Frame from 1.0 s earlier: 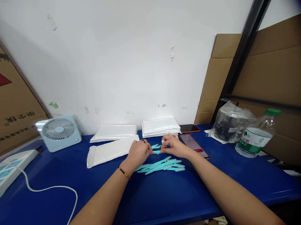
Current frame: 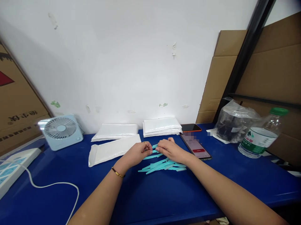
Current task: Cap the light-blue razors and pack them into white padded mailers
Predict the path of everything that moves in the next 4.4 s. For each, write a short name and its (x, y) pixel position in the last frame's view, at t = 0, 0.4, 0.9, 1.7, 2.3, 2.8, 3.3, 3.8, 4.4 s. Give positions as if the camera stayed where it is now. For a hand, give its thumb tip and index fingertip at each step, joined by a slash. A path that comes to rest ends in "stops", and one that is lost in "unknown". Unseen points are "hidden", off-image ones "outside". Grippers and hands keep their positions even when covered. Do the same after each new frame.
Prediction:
left hand: (151, 152)/(150, 153) (150, 149)/(149, 149) (157, 162)/(154, 162) (160, 161)/(156, 159) (152, 150)/(152, 152) (153, 153)/(152, 152) (154, 158)/(153, 159) (153, 155)/(152, 153) (148, 154)/(148, 155)
right hand: (157, 148)/(163, 153) (166, 139)/(168, 145) (170, 160)/(170, 156) (175, 164)/(175, 160) (168, 152)/(171, 151) (173, 155)/(173, 152) (170, 158)/(170, 156) (177, 162)/(176, 158) (171, 153)/(171, 153)

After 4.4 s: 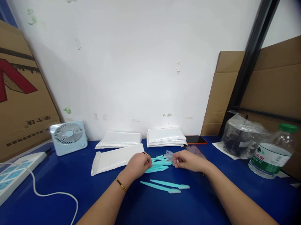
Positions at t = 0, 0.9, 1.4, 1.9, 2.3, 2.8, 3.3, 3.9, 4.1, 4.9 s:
light-blue razor: (161, 187) (161, 187) (161, 178) (164, 186) stops
clear razor cap: hidden hidden hidden (173, 154) (168, 150) (164, 155) (169, 152) hidden hidden hidden
left hand: (151, 165)/(152, 167) (151, 169)/(150, 166) (160, 181)/(157, 180) (152, 156)/(151, 161) (151, 155)/(150, 159) (156, 158)/(156, 155) (164, 177)/(162, 165) (157, 166)/(159, 169) (157, 161)/(158, 162) (159, 159)/(159, 163)
right hand: (176, 166)/(175, 166) (178, 163)/(178, 164) (176, 177)/(175, 176) (175, 153)/(176, 154) (173, 152)/(173, 151) (170, 155)/(170, 154) (172, 152)/(173, 152) (181, 170)/(180, 167) (179, 164)/(178, 164) (168, 161)/(167, 162)

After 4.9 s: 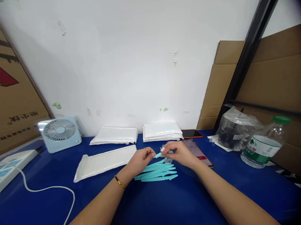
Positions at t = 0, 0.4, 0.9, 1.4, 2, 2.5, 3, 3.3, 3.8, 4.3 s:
light-blue razor: (155, 156) (148, 153) (148, 150) stops
light-blue razor: hidden hidden hidden hidden hidden (154, 164) (150, 157) stops
clear razor cap: hidden hidden hidden hidden hidden (168, 153) (169, 152) (168, 152) (166, 153) (161, 154)
left hand: (155, 154)/(154, 158) (151, 157)/(151, 155) (151, 163)/(151, 165) (150, 157)/(150, 159) (148, 156)/(148, 153) (152, 163)/(150, 166) (148, 157)/(147, 161) (148, 157)/(147, 161) (148, 157)/(146, 160) (146, 157)/(146, 156)
right hand: (164, 155)/(163, 156) (171, 154)/(168, 154) (170, 154)/(168, 152) (168, 148)/(168, 147) (166, 153)/(166, 153) (170, 155)/(170, 154) (173, 152)/(172, 151) (173, 152)/(171, 152) (169, 153)/(170, 155) (170, 157)/(169, 155)

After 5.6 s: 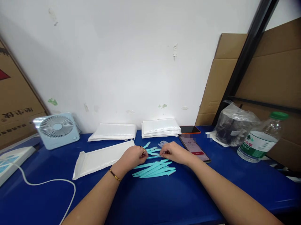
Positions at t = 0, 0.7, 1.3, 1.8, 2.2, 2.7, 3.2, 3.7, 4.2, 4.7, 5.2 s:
light-blue razor: hidden hidden hidden (149, 165) (149, 165) (149, 161) (153, 160) (154, 154) hidden hidden hidden
left hand: (144, 157)/(145, 160) (150, 158)/(149, 154) (151, 158)/(148, 160) (148, 155)/(147, 154) (147, 156)/(146, 154) (149, 161)/(146, 163) (151, 160)/(150, 161) (152, 160)/(153, 158) (152, 162)/(151, 158) (151, 163)/(149, 165) (148, 162)/(148, 163)
right hand: (164, 155)/(161, 157) (173, 154)/(173, 154) (171, 154)/(170, 154) (167, 149)/(163, 148) (168, 148)/(167, 149) (170, 155)/(170, 156) (163, 159)/(163, 159) (165, 153)/(163, 154) (171, 143)/(169, 144) (172, 151)/(172, 151) (172, 156)/(171, 156)

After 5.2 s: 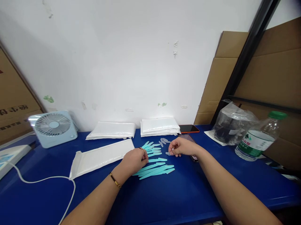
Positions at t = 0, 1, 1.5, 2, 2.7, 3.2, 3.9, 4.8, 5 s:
light-blue razor: hidden (154, 165) (150, 157) (152, 157) hidden hidden hidden hidden hidden
light-blue razor: hidden hidden hidden hidden (156, 163) (151, 156) (150, 156) hidden hidden
light-blue razor: hidden hidden (150, 170) (150, 170) (150, 170) (150, 170) (150, 170) (151, 154) (151, 153)
left hand: (147, 160)/(146, 162) (152, 164)/(149, 161) (148, 158)/(146, 159) (149, 156)/(148, 157) (154, 164)/(151, 166) (148, 157)/(146, 159) (150, 159)/(149, 155) (145, 158)/(147, 160) (147, 157)/(149, 159)
right hand: (171, 155)/(170, 154) (162, 144)/(160, 143) (167, 152)/(165, 153) (162, 156)/(160, 155) (165, 144)/(164, 145) (172, 153)/(171, 152) (166, 142)/(163, 140) (166, 152)/(163, 153) (162, 154)/(160, 154)

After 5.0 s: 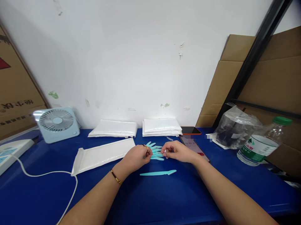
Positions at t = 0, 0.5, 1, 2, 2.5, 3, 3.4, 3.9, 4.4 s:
light-blue razor: (159, 173) (160, 173) (154, 153) (148, 147) (147, 147) (150, 149) hidden hidden hidden
clear razor cap: (170, 139) (170, 139) (168, 140) (164, 143) (165, 138) (160, 147) hidden hidden hidden
left hand: (149, 156)/(150, 159) (158, 176)/(158, 171) (152, 155)/(153, 157) (147, 149)/(148, 150) (146, 148)/(147, 148) (150, 151)/(149, 148) (149, 159)/(148, 151) (150, 161)/(150, 156) (149, 153)/(152, 148)
right hand: (164, 155)/(162, 155) (172, 140)/(171, 140) (167, 144)/(165, 144) (168, 145)/(163, 144) (169, 136)/(170, 137) (162, 146)/(163, 147) (163, 163)/(155, 144) (161, 160)/(159, 155) (157, 143)/(153, 142)

